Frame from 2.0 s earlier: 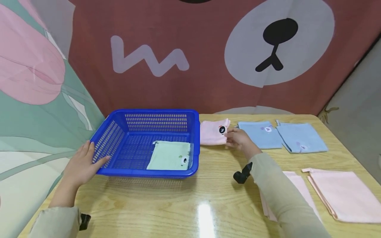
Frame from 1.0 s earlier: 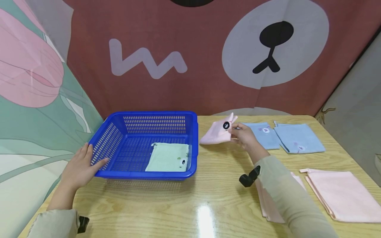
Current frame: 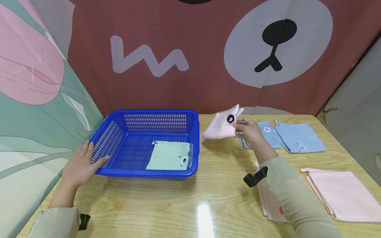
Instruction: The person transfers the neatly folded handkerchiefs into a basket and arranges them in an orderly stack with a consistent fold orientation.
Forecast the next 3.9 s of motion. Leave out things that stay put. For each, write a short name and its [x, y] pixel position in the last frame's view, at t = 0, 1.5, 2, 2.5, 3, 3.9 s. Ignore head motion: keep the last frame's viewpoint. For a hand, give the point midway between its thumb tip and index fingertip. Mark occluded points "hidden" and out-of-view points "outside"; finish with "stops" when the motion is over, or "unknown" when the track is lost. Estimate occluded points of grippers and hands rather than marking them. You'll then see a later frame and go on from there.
pink handkerchief with black eye motif: [222, 126] [219, 117] [210, 121] [200, 125] [194, 127] [182, 134]
right hand: [235, 123] [233, 112] [225, 115] [216, 120] [210, 122] [195, 128]

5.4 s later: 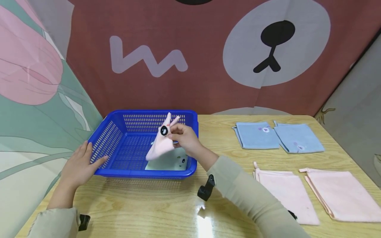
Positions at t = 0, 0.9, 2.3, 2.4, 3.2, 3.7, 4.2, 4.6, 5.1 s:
pink handkerchief with black eye motif: [161, 143] [157, 147] [164, 155] [165, 155] [167, 156] stops
right hand: [169, 135] [163, 138] [176, 147] [177, 147] [180, 147] [183, 146] [193, 146] [205, 147] [220, 150]

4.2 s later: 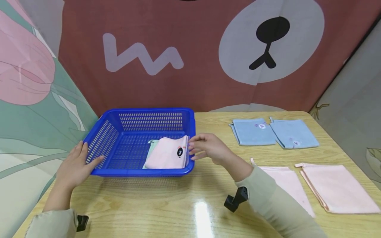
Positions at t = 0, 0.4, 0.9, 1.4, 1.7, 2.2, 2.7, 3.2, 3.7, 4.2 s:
right hand: [191, 144] [202, 145] [217, 147] [230, 149] [240, 150] [257, 152] [271, 156] [283, 163] [296, 170] [295, 175]

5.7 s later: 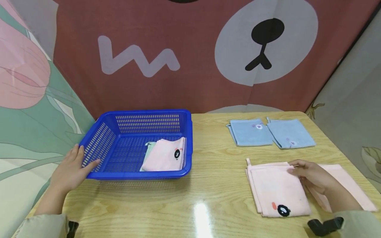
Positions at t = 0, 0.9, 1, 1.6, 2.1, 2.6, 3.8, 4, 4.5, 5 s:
pink handkerchief with black eye and orange cheek: [277, 188] [271, 183] [269, 181] [260, 168] [252, 164] [244, 159] [225, 141] [221, 138] [210, 132] [204, 130]
right hand: [288, 168] [288, 163] [287, 162] [279, 152] [273, 148] [265, 143] [247, 122] [244, 119] [233, 113] [227, 111]

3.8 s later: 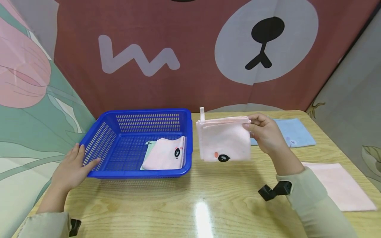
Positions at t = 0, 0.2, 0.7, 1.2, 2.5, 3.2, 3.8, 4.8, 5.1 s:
pink handkerchief with black eye and orange cheek: [224, 139] [221, 136] [209, 130] [204, 129] [181, 132] [170, 132] [163, 134] [154, 143] [154, 145]
right hand: [247, 121] [244, 118] [232, 112] [227, 110] [202, 113] [192, 115] [183, 117] [168, 126] [168, 129]

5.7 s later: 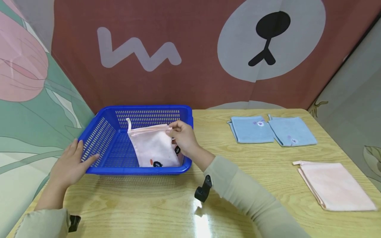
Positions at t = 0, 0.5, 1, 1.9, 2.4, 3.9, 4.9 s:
pink handkerchief with black eye and orange cheek: [154, 146] [157, 147] [161, 148] stops
right hand: [168, 130] [167, 131] [171, 130] [173, 129] [177, 127] [209, 122] [226, 127]

